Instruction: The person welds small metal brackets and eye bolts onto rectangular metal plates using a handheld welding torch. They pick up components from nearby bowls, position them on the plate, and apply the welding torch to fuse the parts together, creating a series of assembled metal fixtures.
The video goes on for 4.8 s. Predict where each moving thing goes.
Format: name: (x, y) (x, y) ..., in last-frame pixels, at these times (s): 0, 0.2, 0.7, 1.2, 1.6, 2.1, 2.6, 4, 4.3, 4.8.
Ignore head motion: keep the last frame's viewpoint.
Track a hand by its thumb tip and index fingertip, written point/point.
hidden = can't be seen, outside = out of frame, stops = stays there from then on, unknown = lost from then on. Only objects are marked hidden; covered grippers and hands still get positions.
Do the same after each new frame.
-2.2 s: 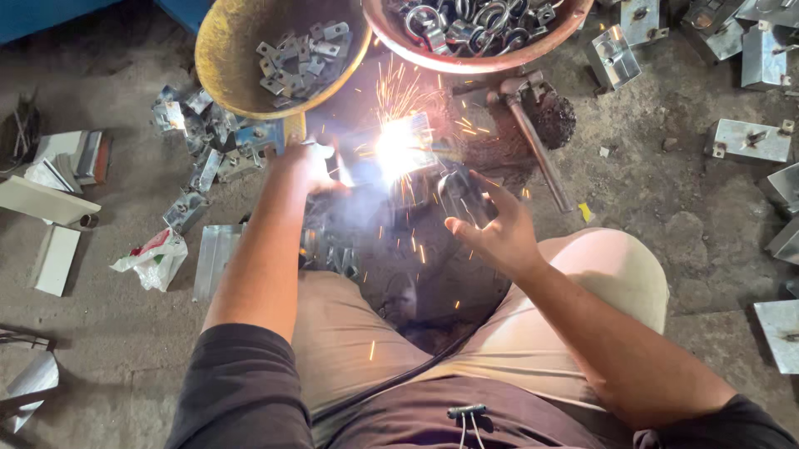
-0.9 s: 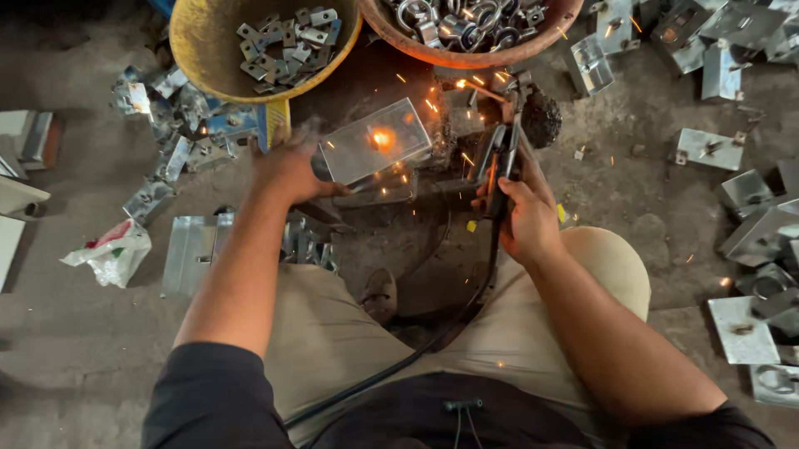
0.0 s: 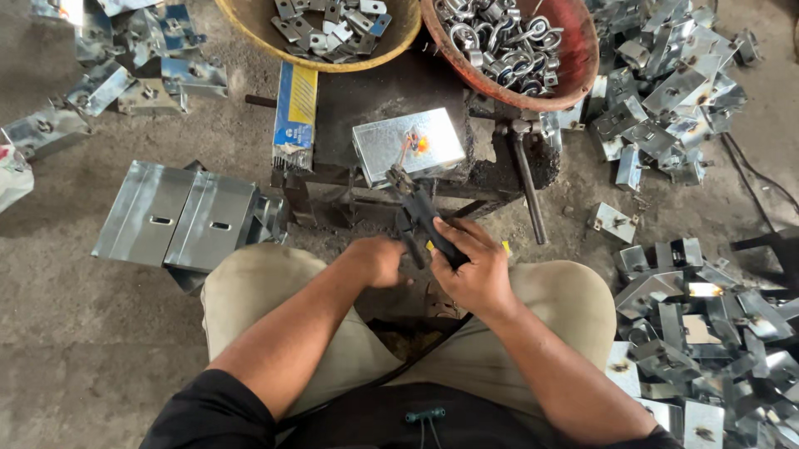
black welding electrode holder: (424, 218) (424, 219) (425, 218) (430, 216) (429, 215) (432, 211) (557, 179) (558, 197) stops
rectangular metal plate with weld marks: (408, 146) (408, 146) (408, 146) (408, 146) (408, 146) (408, 146) (423, 139) (432, 133) stops
left hand: (410, 286)/(403, 255) (410, 288)/(405, 262) (405, 283)/(403, 267) (411, 288)/(408, 262) (409, 289)/(402, 267) (406, 284)/(401, 269) (405, 191)/(387, 124) (312, 56)/(311, 50) (334, 38)/(327, 23) (335, 1)/outside
right hand: (438, 252)/(440, 221) (435, 250)/(437, 217) (431, 247)/(437, 216) (438, 247)/(441, 213) (441, 245)/(444, 213) (445, 243)/(449, 211) (579, 195)/(548, 185) (589, 204)/(549, 197) stops

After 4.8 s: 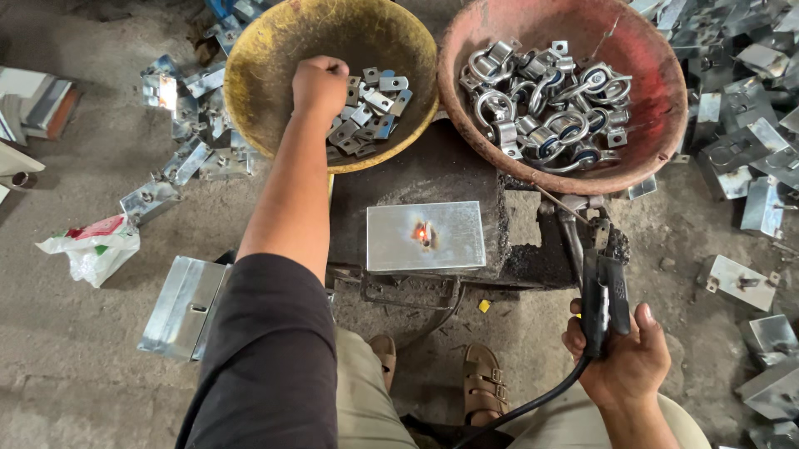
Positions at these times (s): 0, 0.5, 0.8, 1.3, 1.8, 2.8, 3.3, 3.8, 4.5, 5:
black welding electrode holder: (604, 287) (601, 286) (602, 283) (587, 277) (515, 317) (416, 316) (515, 303) (493, 336) (479, 336) (476, 332)
small metal bracket with hole: hidden hidden hidden (347, 187) (348, 243) (314, 247) (342, 243) (381, 259) (392, 262) (396, 264)
left hand: (342, 68)/(341, 65) (388, 100)/(396, 91) (378, 100)/(384, 87) (344, 196)/(346, 203) (352, 240)/(357, 256) (327, 238)/(331, 247) (350, 245)/(355, 248) (385, 255)/(389, 266) (392, 258)/(394, 274) (395, 256)/(398, 270)
right hand: (648, 308)/(592, 290) (643, 309)/(592, 289) (643, 307)/(592, 287) (622, 298)/(584, 277) (506, 370)/(528, 309) (428, 356)/(425, 322) (508, 355)/(535, 306) (460, 387)/(514, 316) (452, 382)/(494, 320) (454, 373)/(494, 316)

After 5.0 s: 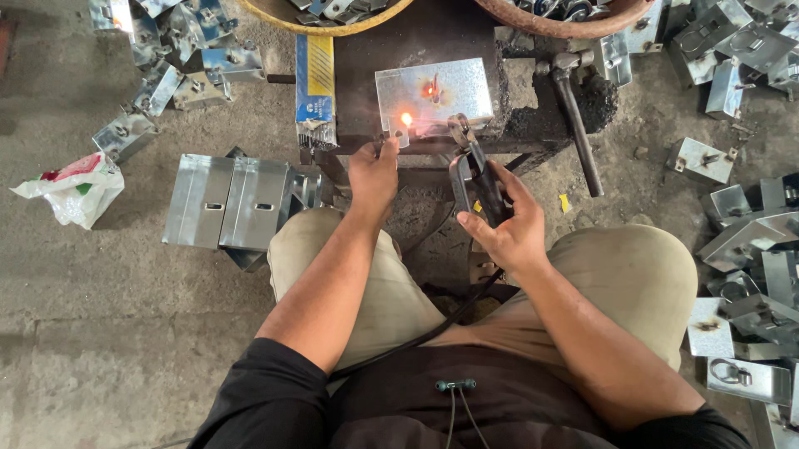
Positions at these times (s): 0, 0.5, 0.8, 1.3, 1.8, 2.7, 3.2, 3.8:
black welding electrode holder: (478, 178) (485, 183) (479, 183) (483, 181) (483, 183) (503, 160) (376, 211) (362, 200)
left hand: (394, 139)/(397, 153) (393, 142)/(398, 149) (397, 135)/(398, 153) (393, 136)/(398, 144) (394, 137)/(397, 149) (394, 133)/(399, 147) (451, 204)/(458, 208) (431, 200)/(436, 193)
right hand: (461, 216)/(493, 163) (471, 212)/(490, 169) (458, 218)/(490, 166) (472, 208)/(489, 162) (469, 210)/(492, 160) (502, 205)/(510, 139) (397, 255)/(386, 221) (377, 239)/(372, 205)

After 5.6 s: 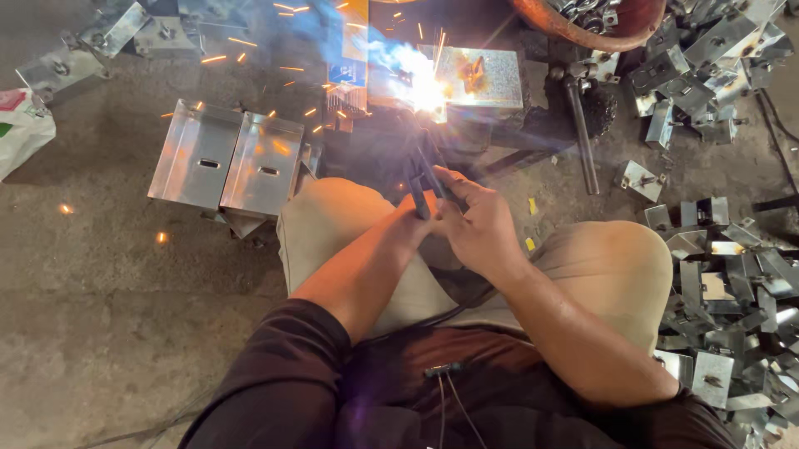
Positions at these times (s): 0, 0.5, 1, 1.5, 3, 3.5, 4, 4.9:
black welding electrode holder: (427, 172) (659, 105) (627, 153) (635, 154) (594, 146) (582, 152) (546, 170) (524, 172)
rectangular metal plate with weld marks: (464, 80) (464, 80) (445, 94) (460, 91) (485, 89) stops
small metal bracket with hole: (438, 114) (438, 114) (411, 126) (464, 40) (520, 52) stops
small metal bracket with hole: hidden hidden hidden hidden (492, 195) (491, 144) (460, 116) (461, 121)
left hand: (432, 174)/(441, 161) (488, 216)/(478, 188) (501, 135)/(509, 85) (438, 157)/(473, 132) (460, 201)/(467, 191) (459, 149)/(454, 144) (434, 129)/(433, 137) (435, 131)/(433, 138)
right hand: (443, 204)/(435, 171) (651, 148)/(662, 112) (650, 170)/(615, 161) (673, 159)/(620, 154) (594, 165)/(584, 151) (578, 172)/(576, 156) (519, 212)/(560, 161) (504, 212)/(537, 166)

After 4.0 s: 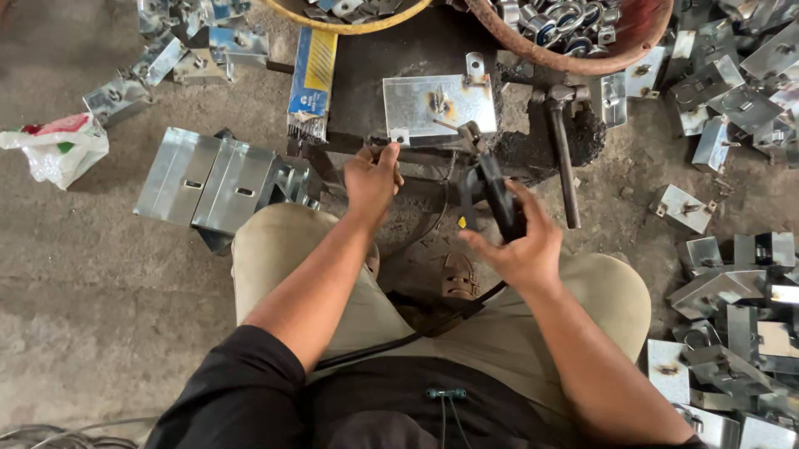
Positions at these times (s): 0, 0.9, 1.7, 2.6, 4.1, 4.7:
black welding electrode holder: (494, 190) (471, 192) (469, 197) (465, 205) (388, 201) (385, 190)
left hand: (394, 145)/(396, 153) (396, 147)/(397, 154) (396, 148)/(394, 158) (393, 147)/(393, 142) (441, 195)/(444, 182) (433, 196)/(429, 185)
right hand: (464, 234)/(513, 180) (447, 233)/(488, 185) (453, 223)/(478, 187) (438, 236)/(476, 187) (401, 235)/(400, 190) (398, 229)/(397, 186)

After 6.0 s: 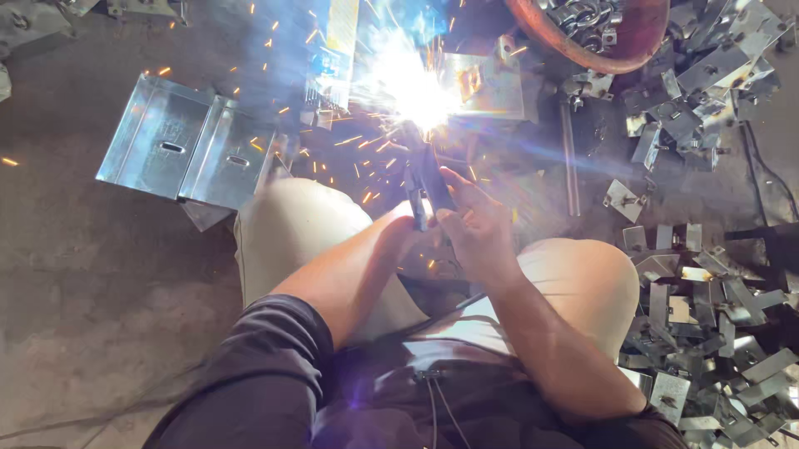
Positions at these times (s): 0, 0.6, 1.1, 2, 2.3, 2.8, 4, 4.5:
black welding electrode holder: (426, 175) (674, 149) (598, 202) (606, 208) (605, 204) (598, 201) (590, 216) (588, 208)
rectangular metal plate with weld marks: (468, 87) (468, 87) (468, 87) (489, 99) (418, 182) outside hidden hidden
small metal bracket with hole: (507, 50) (507, 50) (507, 50) (466, 42) hidden hidden hidden hidden
slotted rectangular metal plate: (230, 155) (230, 155) (230, 155) (230, 155) (230, 155) (230, 155) (359, 121) (464, 124)
left hand: (445, 178)/(452, 173) (474, 159)/(470, 147) (463, 146)/(439, 126) (484, 108)/(477, 123) (410, 144)/(403, 145) outside (291, 103)/(306, 109) (436, 158)/(431, 151)
right hand: (441, 213)/(441, 171) (666, 191)/(651, 148) (619, 210)/(597, 197) (627, 214)/(604, 205) (625, 213)/(599, 207) (628, 203)/(589, 197) (606, 205)/(587, 209) (599, 204)/(582, 210)

